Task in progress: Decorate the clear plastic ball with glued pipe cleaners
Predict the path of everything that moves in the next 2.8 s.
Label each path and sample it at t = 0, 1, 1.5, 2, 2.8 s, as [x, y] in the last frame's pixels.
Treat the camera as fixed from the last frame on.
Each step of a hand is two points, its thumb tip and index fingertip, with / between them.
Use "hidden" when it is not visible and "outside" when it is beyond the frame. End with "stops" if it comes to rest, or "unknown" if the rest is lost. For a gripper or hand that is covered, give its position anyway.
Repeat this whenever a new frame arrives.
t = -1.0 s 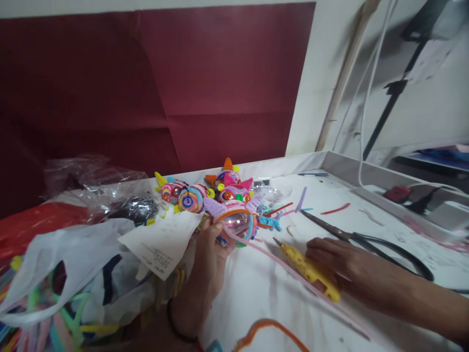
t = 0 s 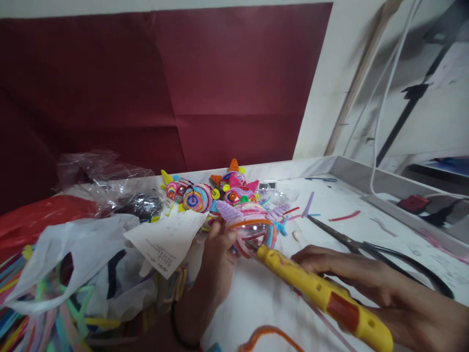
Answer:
yellow hot glue gun: [325, 296] [319, 297] [317, 299] stops
right hand: [340, 311]/[305, 269] [325, 310]/[294, 279] unknown

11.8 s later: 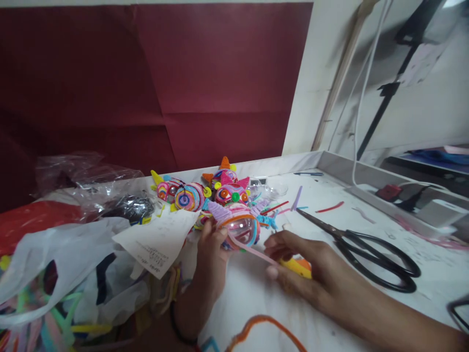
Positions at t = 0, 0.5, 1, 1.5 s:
long pink pipe cleaner: [268, 260] [247, 244] stops
right hand: [271, 262]/[269, 258] [265, 247]/[240, 248] [263, 250]/[245, 250] [260, 252]/[246, 249]

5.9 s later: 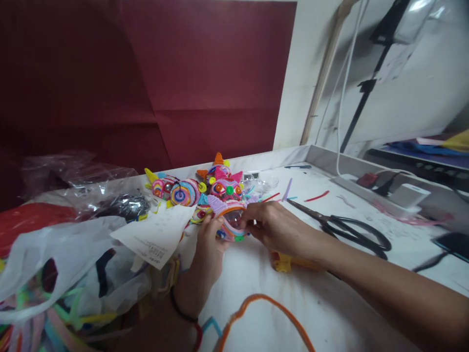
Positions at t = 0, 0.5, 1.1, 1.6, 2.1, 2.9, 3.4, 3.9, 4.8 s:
long pink pipe cleaner: [240, 232] [239, 230] [296, 206] [292, 211] [292, 209] [284, 194] [283, 193] [281, 188] [285, 186]
right hand: [253, 227]/[241, 234] [251, 224]/[244, 226] [245, 222]/[245, 221] [246, 220]/[243, 221] [249, 218]/[243, 219] [244, 214]/[241, 216] [243, 213]/[240, 216] [243, 211]/[240, 209] [242, 207]/[242, 208]

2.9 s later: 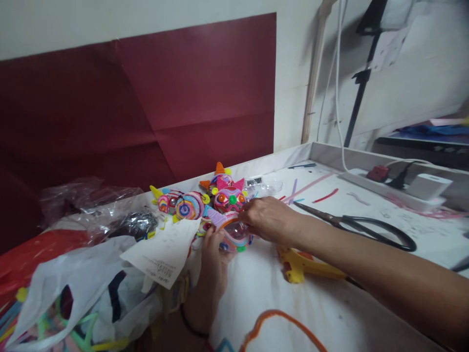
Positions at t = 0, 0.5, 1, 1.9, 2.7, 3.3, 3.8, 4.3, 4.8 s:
long pink pipe cleaner: [288, 199] [287, 199] [284, 194] [287, 192] [294, 198] [296, 201] [298, 203] [298, 201] [280, 247]

